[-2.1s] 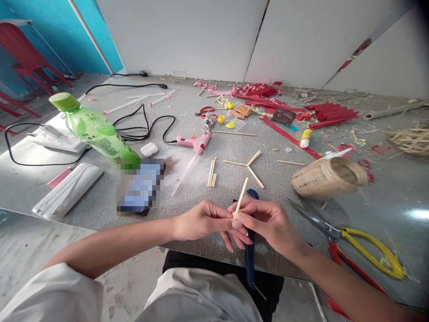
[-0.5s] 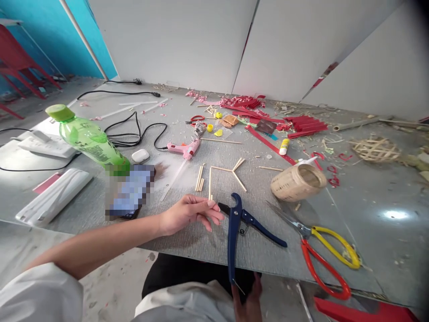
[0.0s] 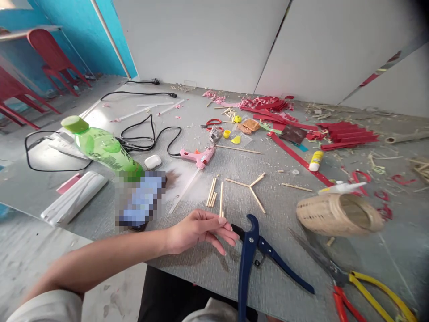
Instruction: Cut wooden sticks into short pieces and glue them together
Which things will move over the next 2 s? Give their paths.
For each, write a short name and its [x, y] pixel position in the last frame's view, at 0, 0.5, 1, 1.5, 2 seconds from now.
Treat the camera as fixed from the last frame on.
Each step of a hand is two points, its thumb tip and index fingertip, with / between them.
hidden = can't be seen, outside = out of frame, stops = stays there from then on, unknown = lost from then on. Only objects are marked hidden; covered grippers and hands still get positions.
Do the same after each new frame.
thin wooden stick: [221, 200] [220, 206] [222, 218] [227, 224] [232, 235]
large scissors with red and yellow handles: [339, 277] [339, 277] [339, 277] [339, 277] [376, 309]
left hand: [227, 219]/[231, 233] [225, 231]/[229, 238] [227, 251]/[230, 249] [230, 257]/[231, 260] [232, 270]/[229, 279]

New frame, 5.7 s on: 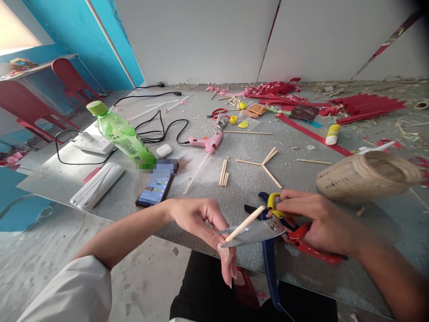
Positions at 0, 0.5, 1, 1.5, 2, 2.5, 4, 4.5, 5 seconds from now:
thin wooden stick: [245, 224] [243, 222] [243, 199] [248, 166] [243, 167] [238, 170] [246, 180] [247, 181] [247, 174]
large scissors with red and yellow handles: hidden [275, 229] [277, 222] [277, 205] [274, 206] hidden [276, 208] [279, 210] [279, 205]
left hand: [226, 250]/[229, 283] [225, 250]/[224, 276] [228, 233]/[222, 258] [234, 187]/[233, 209] [234, 189]/[233, 204] [235, 188]/[232, 198] [230, 196]/[235, 220] [231, 199]/[235, 221] [236, 196]/[243, 207]

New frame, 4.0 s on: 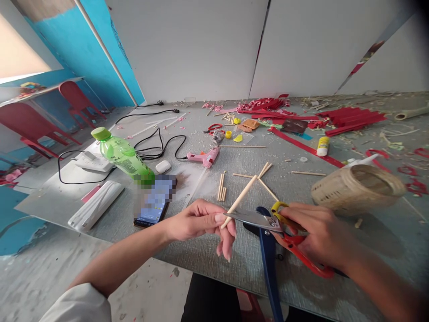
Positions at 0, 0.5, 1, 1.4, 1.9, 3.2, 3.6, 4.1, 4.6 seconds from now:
thin wooden stick: [240, 199] [241, 200] [241, 192] [241, 187] [244, 202] [234, 182] [239, 183] [232, 175] [230, 176]
large scissors with red and yellow handles: [273, 224] [276, 226] [276, 221] [275, 217] [275, 226] [272, 220] [274, 220] [268, 219] [265, 220]
left hand: [225, 216]/[231, 240] [226, 219]/[231, 241] [231, 215]/[239, 225] [227, 205]/[230, 215] [223, 213]/[225, 238] [223, 204]/[228, 212] [222, 200]/[226, 216] [221, 194]/[226, 207] [215, 194]/[220, 196]

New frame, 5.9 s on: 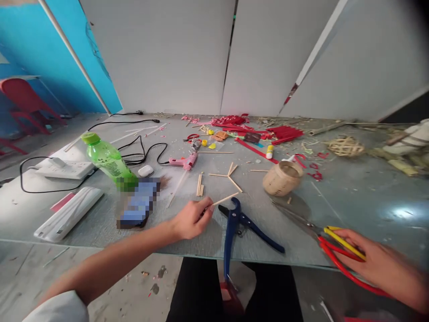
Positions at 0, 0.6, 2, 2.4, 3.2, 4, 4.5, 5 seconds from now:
thin wooden stick: [226, 199] [217, 165] [231, 199] [219, 166] [224, 176] [228, 177] [226, 174] [226, 172]
dark blue pipe cutter: [235, 218] [235, 218] [224, 191] [251, 170] [224, 188] stops
left hand: [215, 209]/[209, 216] [215, 175]/[216, 185] [224, 204]/[215, 211] [205, 178]/[209, 188] [207, 187]/[207, 194] [211, 188]/[210, 196] [211, 189]/[212, 195] [210, 187]/[208, 195]

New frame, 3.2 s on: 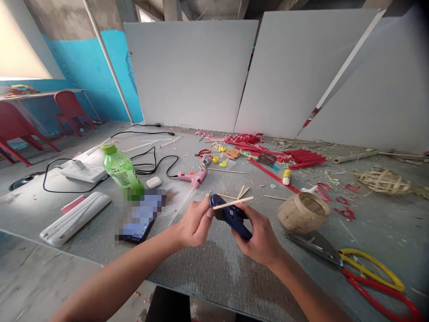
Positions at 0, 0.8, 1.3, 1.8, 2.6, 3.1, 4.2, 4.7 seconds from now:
left hand: [213, 213]/[212, 220] [216, 215]/[215, 223] [217, 217]/[217, 223] [216, 214]/[213, 222] [213, 213]/[208, 227] [211, 212]/[205, 228] [216, 214]/[211, 223] [217, 214]/[213, 222]

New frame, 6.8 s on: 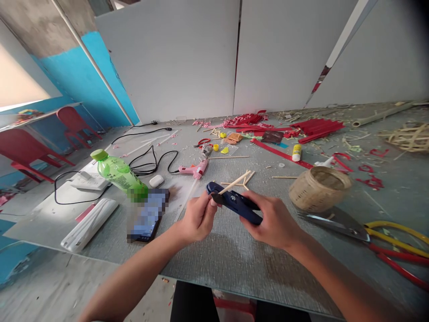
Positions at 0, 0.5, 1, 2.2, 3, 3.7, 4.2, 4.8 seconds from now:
left hand: [216, 203]/[220, 209] [218, 206]/[218, 215] [215, 203]/[212, 218] [216, 207]/[215, 218] [214, 207]/[207, 221] [213, 203]/[210, 222] [212, 200]/[213, 216] [212, 197]/[208, 218]

